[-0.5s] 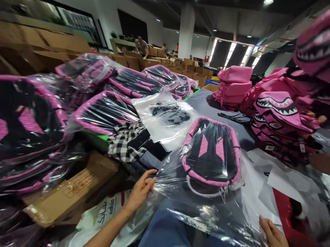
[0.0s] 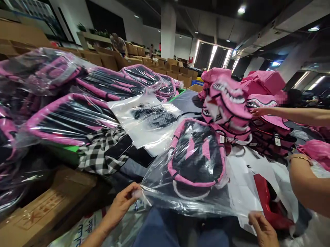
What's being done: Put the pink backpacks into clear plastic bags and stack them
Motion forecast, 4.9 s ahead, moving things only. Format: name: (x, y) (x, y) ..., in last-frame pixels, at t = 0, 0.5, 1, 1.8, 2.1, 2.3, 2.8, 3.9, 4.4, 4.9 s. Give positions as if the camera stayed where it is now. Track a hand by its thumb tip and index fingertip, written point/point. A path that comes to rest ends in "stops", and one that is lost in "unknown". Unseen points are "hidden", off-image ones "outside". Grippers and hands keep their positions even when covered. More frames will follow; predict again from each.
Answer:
clear plastic bag: (196, 172) (195, 165) (194, 164) (194, 162) (193, 162) (195, 163) (193, 162) (192, 161) (194, 159) (193, 159)
left hand: (142, 192)/(141, 192) (148, 173)/(146, 180) (193, 197)/(187, 191) (189, 182)/(183, 184) (190, 182)/(186, 186) (189, 181)/(184, 185) (190, 179)/(183, 184) (190, 179)/(182, 185) (188, 180)/(185, 184) (190, 181)/(187, 185)
right hand: (249, 217)/(250, 219) (242, 191)/(237, 192) (246, 192)/(240, 192) (258, 193)/(253, 196) (259, 208)/(247, 200) (255, 207)/(248, 200) (252, 188)/(247, 193) (278, 230)/(280, 245) (204, 181)/(207, 183) (202, 185)/(206, 184)

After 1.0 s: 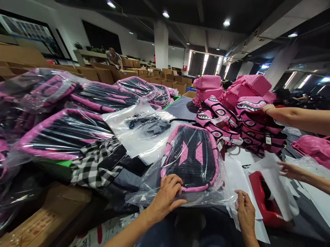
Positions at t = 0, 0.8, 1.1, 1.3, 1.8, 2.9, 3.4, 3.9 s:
left hand: (187, 202)/(181, 196) (183, 187)/(177, 190) (184, 187)/(180, 191) (183, 186)/(179, 191) (184, 184)/(177, 190) (184, 184)/(177, 190) (182, 185)/(179, 189) (184, 186)/(181, 191)
right hand: (239, 192)/(235, 193) (251, 192)/(248, 197) (252, 207)/(242, 200) (248, 206)/(243, 200) (245, 188)/(242, 194) (272, 228)/(276, 244) (198, 185)/(200, 186) (197, 189)/(200, 188)

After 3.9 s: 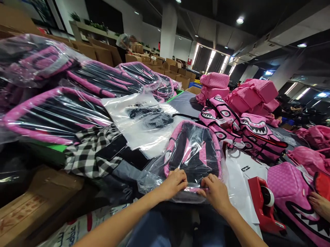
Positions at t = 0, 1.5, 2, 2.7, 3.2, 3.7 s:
left hand: (187, 186)/(184, 191) (169, 181)/(163, 182) (166, 184)/(162, 187) (168, 176)/(165, 184) (167, 176)/(166, 183) (167, 176)/(168, 181)

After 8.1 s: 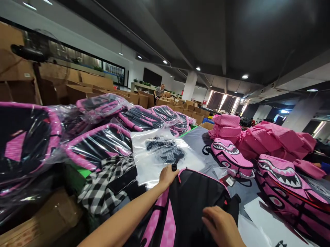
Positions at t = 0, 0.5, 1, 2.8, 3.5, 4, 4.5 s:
pink and black backpack: (193, 213) (196, 207) (198, 221) (193, 216) (191, 223) outside (193, 236)
left hand: (180, 169)/(177, 170) (181, 167)/(177, 171) (195, 176)/(194, 173) unknown
right hand: (208, 212)/(203, 209) (183, 182)/(180, 183) (222, 240)/(219, 243) (210, 185)/(212, 176) (212, 200)/(212, 191) (216, 202)/(212, 195) (214, 192)/(211, 187)

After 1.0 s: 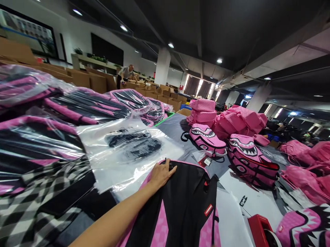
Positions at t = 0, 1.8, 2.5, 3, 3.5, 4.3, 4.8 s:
pink and black backpack: (178, 209) (173, 205) (171, 213) (173, 238) (174, 223) (174, 205) (170, 200)
right hand: (201, 221)/(198, 223) (189, 172)/(190, 163) (192, 185)/(191, 177) (195, 185)/(191, 179) (193, 176)/(191, 172) (200, 178)/(195, 174) (178, 169)/(175, 169)

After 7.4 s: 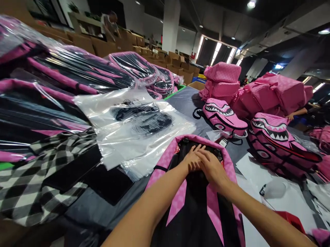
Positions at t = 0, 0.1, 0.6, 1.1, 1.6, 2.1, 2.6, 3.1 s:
pink and black backpack: (195, 196) (193, 200) (198, 185) (197, 184) (198, 197) (195, 173) (194, 162) (192, 174)
clear plastic bag: (137, 125) (137, 125) (137, 125) (137, 125) (137, 125) (137, 125) (141, 123) (116, 125)
right hand: (196, 163)/(192, 153) (196, 186)/(195, 171) (205, 170)/(204, 163) (192, 233)/(188, 230) (190, 215)/(184, 210) (179, 145)/(179, 147) (159, 142)/(164, 143) (163, 136)/(170, 143)

